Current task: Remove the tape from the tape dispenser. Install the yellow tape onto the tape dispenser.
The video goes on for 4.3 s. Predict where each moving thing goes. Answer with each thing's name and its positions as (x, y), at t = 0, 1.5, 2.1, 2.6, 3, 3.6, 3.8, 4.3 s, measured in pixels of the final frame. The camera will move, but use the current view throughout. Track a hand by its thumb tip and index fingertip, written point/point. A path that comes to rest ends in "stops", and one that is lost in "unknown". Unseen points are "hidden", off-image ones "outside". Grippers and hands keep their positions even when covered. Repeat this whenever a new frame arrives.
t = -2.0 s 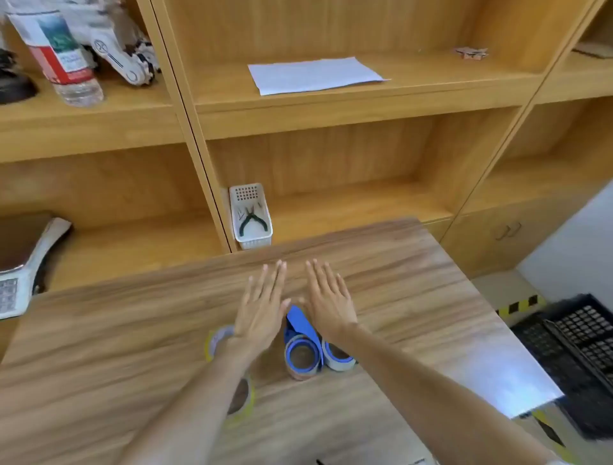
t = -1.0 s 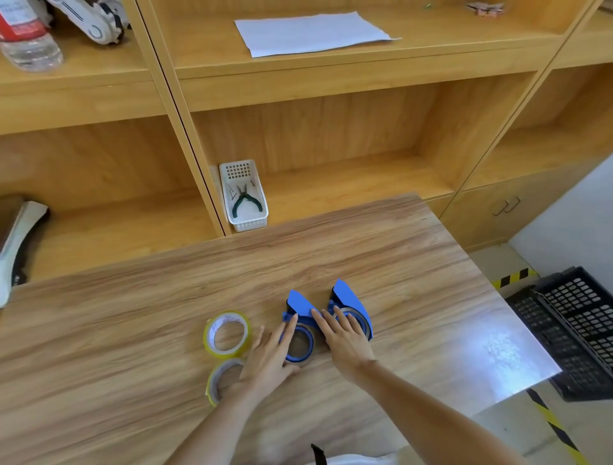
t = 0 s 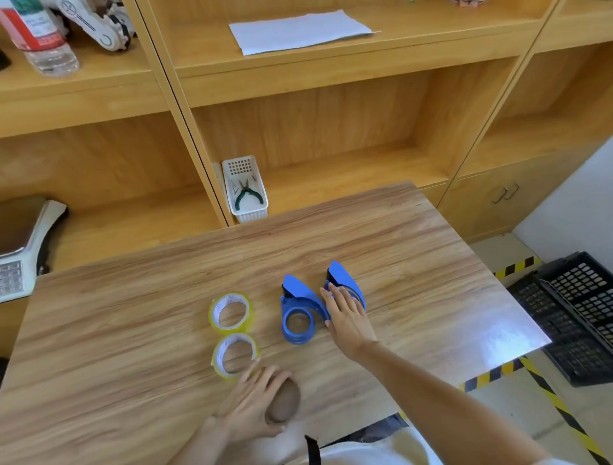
thin whitish clear tape roll: hidden (345, 300) (357, 288) (311, 343) (288, 389) (280, 393) (280, 393) (276, 399)
left hand: (286, 441)/(290, 385) (350, 322)/(343, 272) (364, 304)/(351, 257) (317, 371)/(305, 309) (298, 421)/(290, 354) (292, 422)/(283, 356) (293, 419)/(284, 358) (263, 376)/(280, 361)
right hand: (328, 316)/(326, 286) (376, 306)/(355, 273) (378, 294)/(369, 271) (369, 307)/(358, 313) (340, 329)/(337, 338) (333, 334)/(323, 349) (330, 332)/(321, 348) (327, 329)/(320, 346)

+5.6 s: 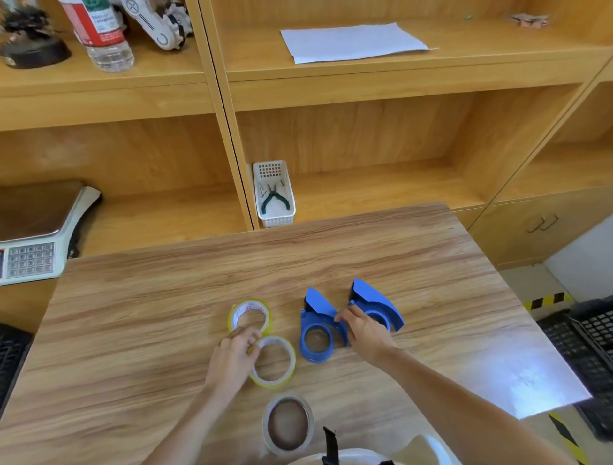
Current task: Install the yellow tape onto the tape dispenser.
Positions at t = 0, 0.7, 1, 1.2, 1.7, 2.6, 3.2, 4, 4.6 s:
yellow tape roll: (272, 361) (319, 341) stops
yellow tape roll: (250, 319) (250, 319) (250, 319) (250, 319) (250, 319) (300, 287) (373, 316) (373, 326) (375, 326)
left hand: (259, 346)/(260, 337) (311, 322)/(311, 321) (307, 326)/(310, 322) (317, 337)/(310, 316) (312, 366)/(306, 315) (309, 317)/(306, 305) (388, 348)/(384, 333) (391, 373)/(390, 339) (371, 384)/(382, 359)
right hand: (353, 329)/(339, 319) (331, 341)/(329, 315) (338, 344)/(328, 316) (339, 343)/(329, 317) (347, 333)/(332, 312) (393, 322)/(377, 311) (412, 305)/(398, 293) (398, 313)/(386, 294) (399, 322)/(386, 304)

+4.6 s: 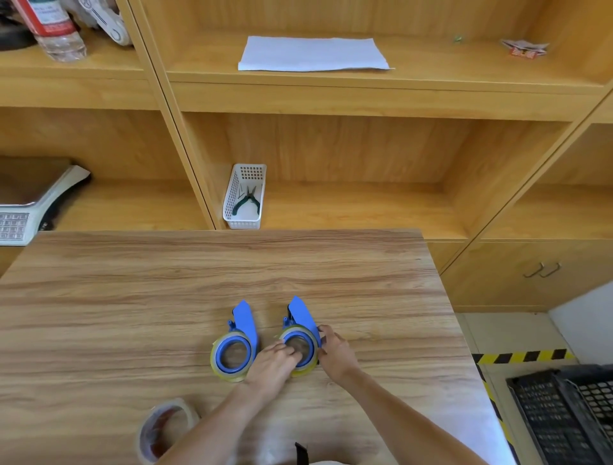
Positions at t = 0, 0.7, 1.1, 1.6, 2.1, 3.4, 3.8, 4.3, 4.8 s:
blue tape dispenser: (239, 337) (245, 332) (241, 336) (241, 330) (259, 293) (268, 304) (269, 314) (274, 308) (276, 314)
yellow tape roll: (233, 356) (232, 356) (232, 356) (233, 348) (245, 314) (266, 332) (267, 338) (272, 334) (273, 340)
left hand: (269, 410)/(288, 385) (259, 332)/(255, 331) (224, 353)/(213, 354) (225, 340)/(211, 348) (236, 307)/(244, 307) (272, 313)/(272, 334) (276, 312)/(276, 330) (277, 311)/(256, 339) (284, 323)/(285, 339)
right hand: (322, 350)/(318, 327) (300, 328)/(295, 307) (244, 343)/(259, 309) (246, 333)/(259, 310) (256, 306)/(267, 291) (271, 297)/(277, 304) (274, 302)/(273, 306) (281, 298)/(284, 307) (280, 304)/(288, 311)

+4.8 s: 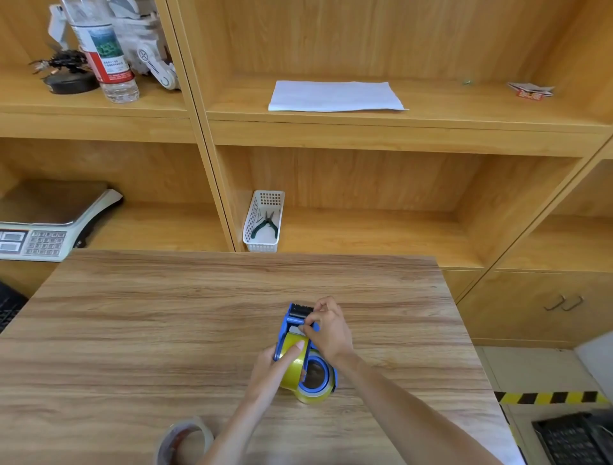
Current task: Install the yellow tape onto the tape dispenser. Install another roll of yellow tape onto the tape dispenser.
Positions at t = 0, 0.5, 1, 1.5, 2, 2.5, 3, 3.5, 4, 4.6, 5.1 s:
blue tape dispenser: (294, 336) (299, 333) (299, 334) (296, 335) (299, 343) (301, 339) (306, 344) (310, 345) (301, 340) (288, 328) (276, 325)
yellow tape roll: (292, 361) (298, 354) (299, 353) (297, 355) (300, 364) (301, 360) (303, 366) (307, 370) (296, 367) (279, 352) (270, 344)
left hand: (302, 344)/(303, 360) (307, 328)/(302, 354) (313, 354)/(311, 350) (305, 340)/(312, 346) (312, 382)/(312, 359) (313, 352)/(316, 355) (312, 348)/(320, 364) (314, 365)/(320, 367) (302, 368)/(308, 364) (282, 343)/(279, 336) (274, 336)/(259, 318)
right hand: (298, 326)/(306, 333) (306, 317)/(312, 326) (306, 315)/(309, 317) (310, 308)/(308, 314) (312, 302)/(312, 306) (317, 296)/(310, 298) (327, 293)/(323, 290) (330, 295)/(326, 293) (315, 326)/(315, 327) (311, 307)/(301, 308) (279, 311)/(283, 309)

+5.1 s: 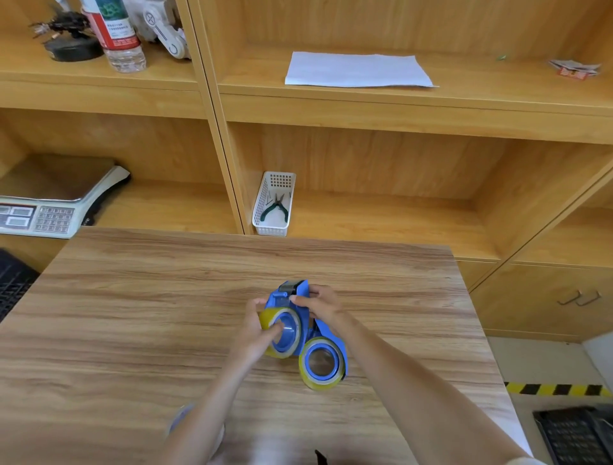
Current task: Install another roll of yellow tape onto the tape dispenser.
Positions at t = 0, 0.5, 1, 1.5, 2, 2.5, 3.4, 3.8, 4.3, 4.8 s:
blue tape dispenser: (290, 314) (261, 332) (249, 329) (264, 342) (268, 349) (277, 361) stops
blue tape dispenser: (327, 350) (327, 350) (327, 350) (328, 348) (325, 328) (318, 302) (304, 298) (303, 302) (303, 307) (312, 304)
yellow tape roll: (282, 332) (260, 355) (249, 355) (258, 373) (248, 358) (252, 365) stops
yellow tape roll: (322, 364) (322, 364) (322, 364) (324, 367) (317, 348) (304, 317) (301, 322) (300, 327) (300, 328) (309, 322)
left hand: (285, 323)/(270, 304) (244, 350)/(254, 324) (241, 350)/(245, 328) (279, 327)/(286, 304) (287, 324)/(288, 318) (299, 302)/(298, 300) (306, 308)/(293, 321) (316, 307)/(290, 322) (310, 301)/(292, 300) (316, 302)/(297, 291)
right hand: (290, 298)/(294, 296) (265, 323)/(285, 308) (268, 330)/(274, 319) (334, 357)/(315, 326) (333, 338)/(319, 303) (327, 307)/(313, 278) (316, 295)/(316, 299) (306, 298)/(311, 303) (314, 298)/(312, 300) (324, 290)/(326, 291)

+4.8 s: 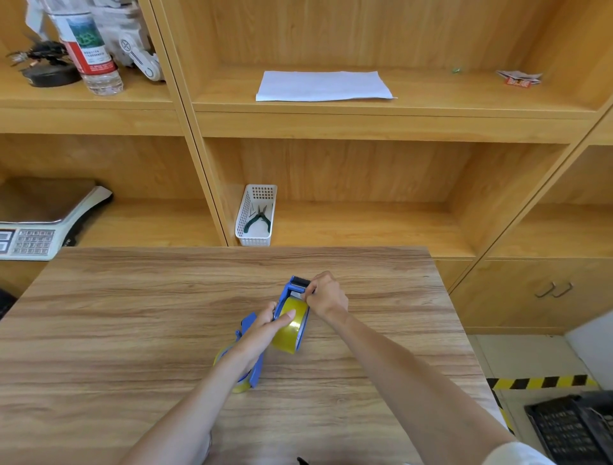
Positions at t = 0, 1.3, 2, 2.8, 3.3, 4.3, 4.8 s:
blue tape dispenser: (294, 309) (298, 316) (302, 319) (306, 326) (306, 325) (300, 327) (296, 321)
yellow tape roll: (290, 325) (293, 330) (293, 335) (295, 344) (294, 343) (286, 344) (285, 340)
left hand: (295, 305)/(278, 296) (299, 326)/(290, 314) (296, 321)/(294, 319) (299, 317)/(298, 331) (288, 319)/(283, 316) (289, 323)/(282, 338) (286, 315)/(285, 328)
right hand: (305, 293)/(307, 294) (322, 287)/(318, 288) (327, 281)/(325, 284) (333, 277)/(331, 280) (334, 281)/(334, 285) (315, 307)/(319, 303) (325, 299)/(315, 300)

